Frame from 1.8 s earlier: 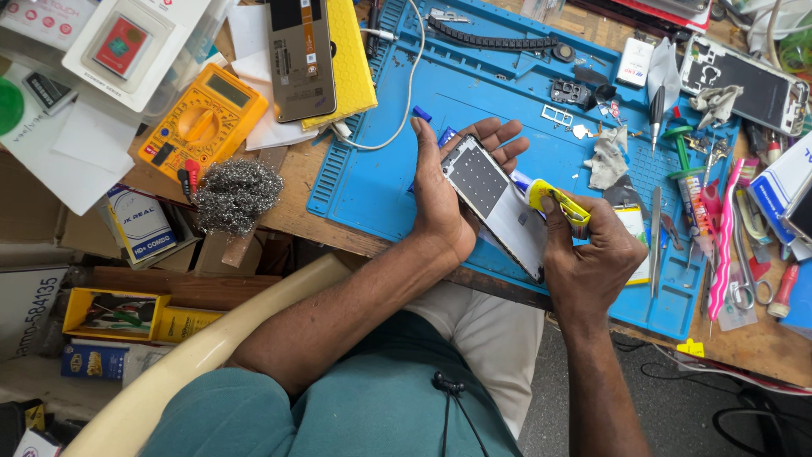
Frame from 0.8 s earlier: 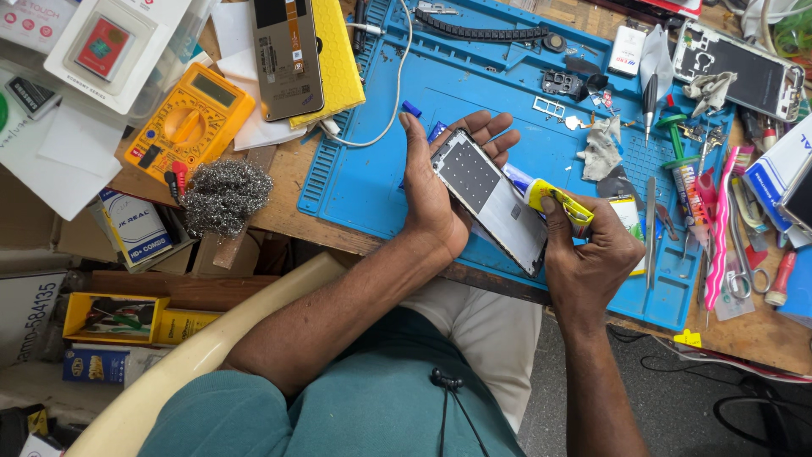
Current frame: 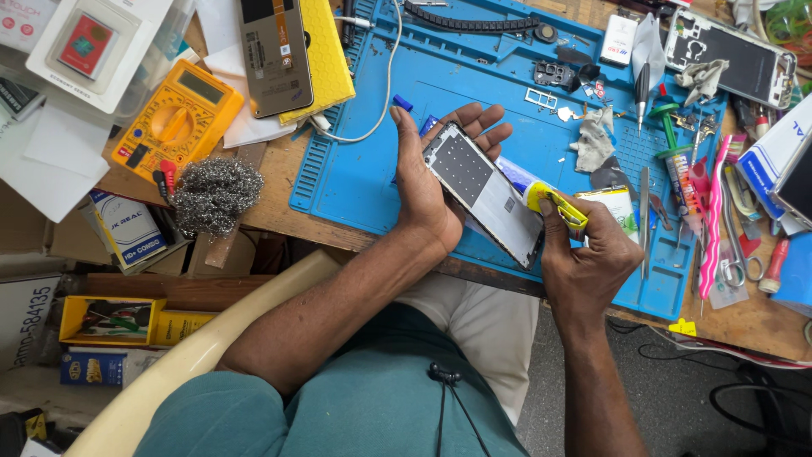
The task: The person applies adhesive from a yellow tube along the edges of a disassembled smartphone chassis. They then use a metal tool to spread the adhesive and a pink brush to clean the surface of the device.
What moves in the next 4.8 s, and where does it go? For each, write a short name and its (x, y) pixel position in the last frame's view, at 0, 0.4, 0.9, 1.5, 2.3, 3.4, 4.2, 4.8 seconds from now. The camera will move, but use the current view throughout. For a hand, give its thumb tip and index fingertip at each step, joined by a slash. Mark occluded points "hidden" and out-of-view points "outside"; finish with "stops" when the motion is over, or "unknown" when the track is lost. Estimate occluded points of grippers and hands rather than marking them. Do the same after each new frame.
smartphone chassis: (485, 194) (485, 192) (485, 193) (485, 193) (491, 198) (518, 202) (515, 202) (510, 201)
yellow adhesive tube: (556, 206) (564, 213) (575, 226) (586, 238) (588, 246) (572, 264) (562, 288) (575, 287)
left hand: (389, 110)/(476, 111) (389, 108)/(476, 110) (390, 108)/(479, 109) (388, 110)/(479, 108) (384, 134)/(482, 119) (452, 163)/(530, 146) (462, 168)/(534, 143) (445, 166)/(516, 151)
right hand: (544, 200)/(559, 196) (552, 209)/(569, 205) (564, 222)/(579, 219) (575, 233)/(590, 228) (578, 241)/(592, 238) (566, 263)/(582, 256) (557, 286)/(571, 276) (567, 282)/(579, 278)

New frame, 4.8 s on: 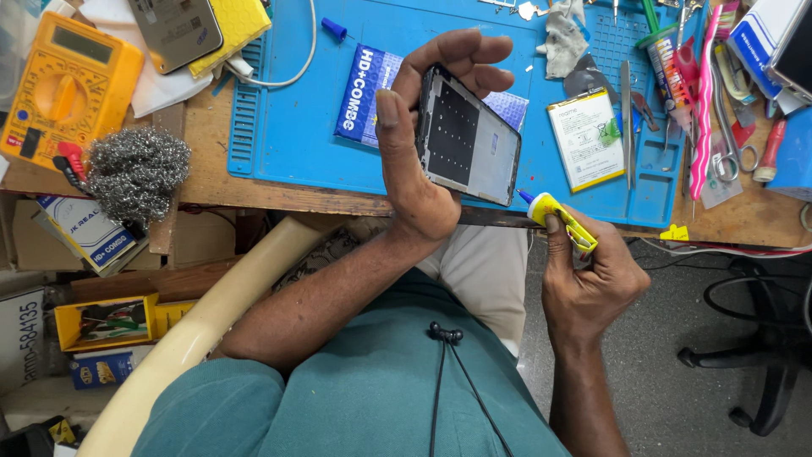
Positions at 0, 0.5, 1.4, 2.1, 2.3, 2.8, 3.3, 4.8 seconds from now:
smartphone chassis: (469, 137) (468, 136) (470, 134) (472, 134) (467, 129) (475, 123) (467, 133) (357, 143)
yellow adhesive tube: (562, 221) (558, 221) (554, 230) (553, 231) (578, 236) (679, 212) (658, 201) (227, 121)
small blue tube cap: (334, 28) (334, 28) (334, 28) (334, 28) (334, 28) (334, 28) (334, 28) (293, 13)
left hand: (381, 107)/(470, 72) (383, 108)/(471, 73) (383, 104)/(470, 71) (379, 104)/(469, 73) (360, 95)/(455, 65) (334, 25)/(451, 2) (383, 36)/(382, 43) (220, 118)/(260, 85)
right hand: (552, 217)/(565, 210) (546, 218)/(562, 208) (544, 225)/(556, 220) (543, 226)/(558, 220) (567, 233)/(579, 230) (666, 216)/(668, 214) (674, 218)/(670, 193) (328, 19)/outside

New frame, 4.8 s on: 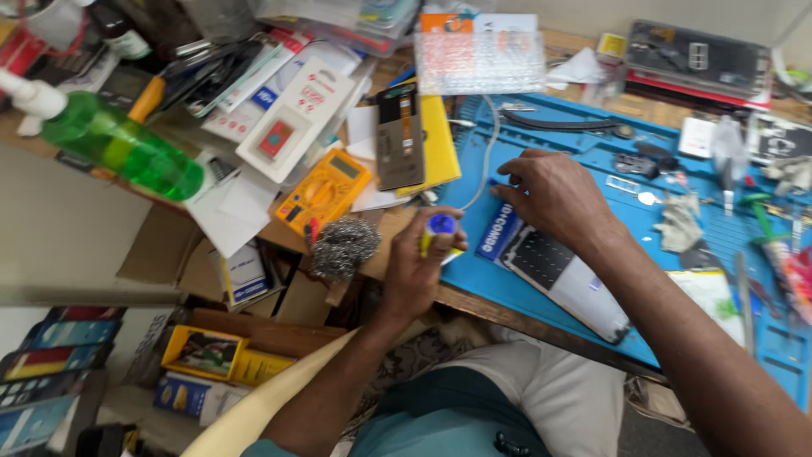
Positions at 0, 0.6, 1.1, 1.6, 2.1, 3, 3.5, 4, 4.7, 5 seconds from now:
smartphone chassis: (567, 284) (567, 284) (567, 284) (567, 284) (567, 284) (567, 284) (567, 284) (567, 284) (589, 276) (590, 278)
yellow adhesive tube: (439, 236) (464, 239) (464, 239) (463, 238) (465, 239) (466, 243) (493, 336) (488, 364) (499, 212) (472, 214)
small blue tube cap: (497, 190) (505, 204) (494, 210) (500, 208) (503, 208) (504, 213) (520, 335) (511, 371) (516, 201) (512, 204)
left hand: (445, 236)/(460, 221) (477, 240)/(484, 222) (476, 242)/(486, 224) (477, 241)/(485, 225) (480, 241)/(487, 226) (483, 245)/(485, 230) (516, 353)/(499, 323) (509, 389)/(480, 354) (510, 232)/(515, 179) (498, 242)/(509, 223)
right hand: (506, 193)/(508, 182) (515, 207)/(513, 194) (506, 212)/(505, 198) (507, 212)/(506, 197) (511, 210)/(509, 195) (510, 215)/(508, 201) (531, 335)/(541, 331) (520, 384)/(528, 384) (600, 335)/(637, 265) (612, 337)/(644, 259)

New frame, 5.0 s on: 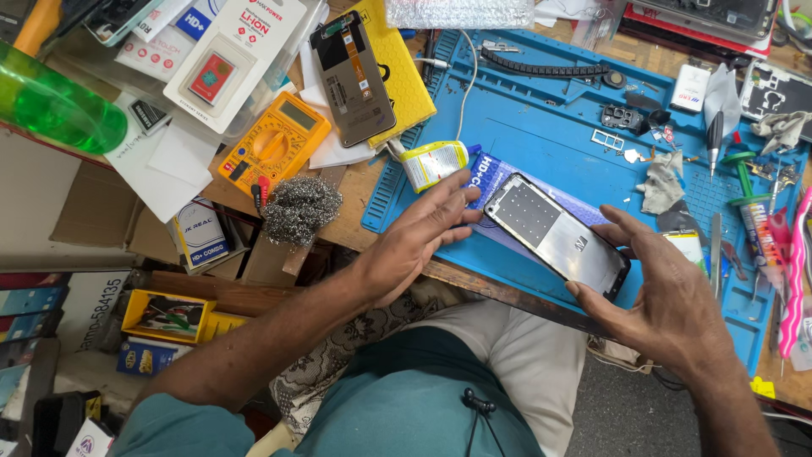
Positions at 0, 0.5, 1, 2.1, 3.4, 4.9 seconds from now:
smartphone chassis: (556, 236) (569, 226) (563, 221) (580, 237) (579, 247) (585, 257)
long metal tweezers: hidden hidden hidden hidden outside (729, 199)
left hand: (455, 195)/(470, 172) (439, 158)/(496, 156) (459, 178)/(503, 167) (511, 176)/(562, 165) (511, 184)/(590, 200) (513, 197)/(588, 219)
right hand: (578, 288)/(613, 205) (565, 288)/(624, 216) (541, 285)/(608, 220) outside outside (631, 192)/(653, 176)

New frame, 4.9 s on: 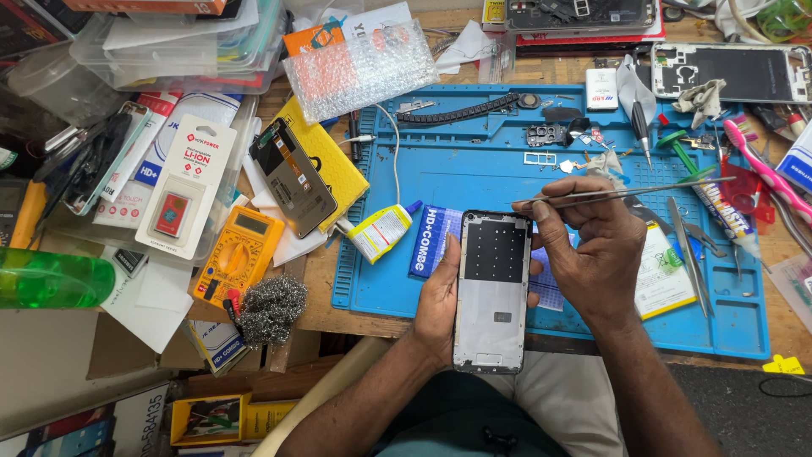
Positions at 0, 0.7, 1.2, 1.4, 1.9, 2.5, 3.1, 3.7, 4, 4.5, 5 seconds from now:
long metal tweezers: (622, 193) (622, 198) (610, 217) (594, 252) (595, 239) (593, 239) (592, 242) (593, 244) (592, 244) (601, 199) (602, 204)
left hand: (445, 236)/(519, 237) (448, 234)/(522, 238) (455, 238)/(511, 234) (459, 243)/(496, 223) (459, 246)/(485, 219) (460, 251)/(479, 216) (459, 250)/(480, 216) (460, 251)/(479, 216) (459, 252)/(480, 216) (453, 248)/(487, 217) (450, 247)/(494, 227)
right hand: (538, 208)/(550, 189) (536, 209)/(548, 195) (526, 212)/(534, 200) (511, 224)/(522, 208) (511, 220)/(521, 208) (506, 225)/(521, 208) (502, 228)/(516, 211) (501, 230)/(516, 213) (501, 230)/(516, 213) (508, 213)/(520, 197) (507, 214)/(519, 200)

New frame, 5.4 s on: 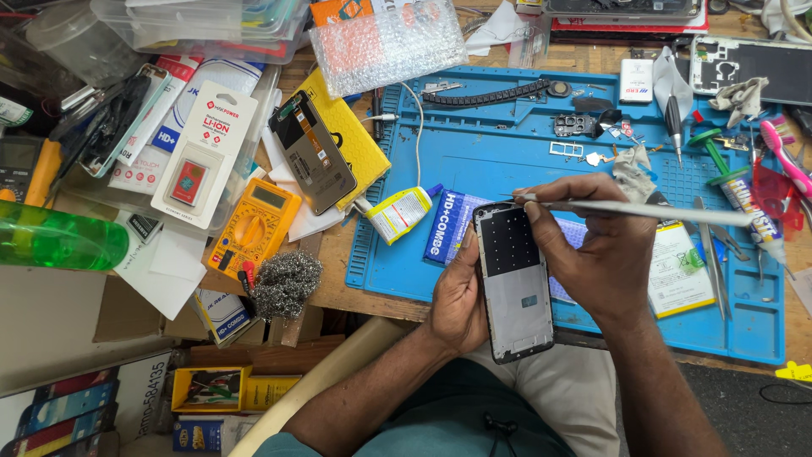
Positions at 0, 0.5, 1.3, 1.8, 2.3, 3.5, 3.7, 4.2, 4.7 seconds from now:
long metal tweezers: (634, 209) (637, 203) (638, 202) (642, 199) (637, 201) (632, 231) (627, 228) (642, 232) (653, 238)
left hand: (468, 237)/(511, 223) (468, 237)/(521, 224) (469, 237)/(520, 222) (470, 237)/(519, 222) (471, 235)/(525, 227) (465, 230)/(530, 229) (467, 231)/(528, 229) (465, 230)/(532, 228) (462, 239)/(509, 215)
right hand: (532, 210)/(545, 194) (535, 207)/(550, 192) (535, 207)/(550, 192) (539, 205)/(553, 191) (534, 204)/(546, 194) (539, 220)/(554, 207) (537, 218)/(552, 205) (545, 217)/(565, 205) (548, 218)/(573, 204)

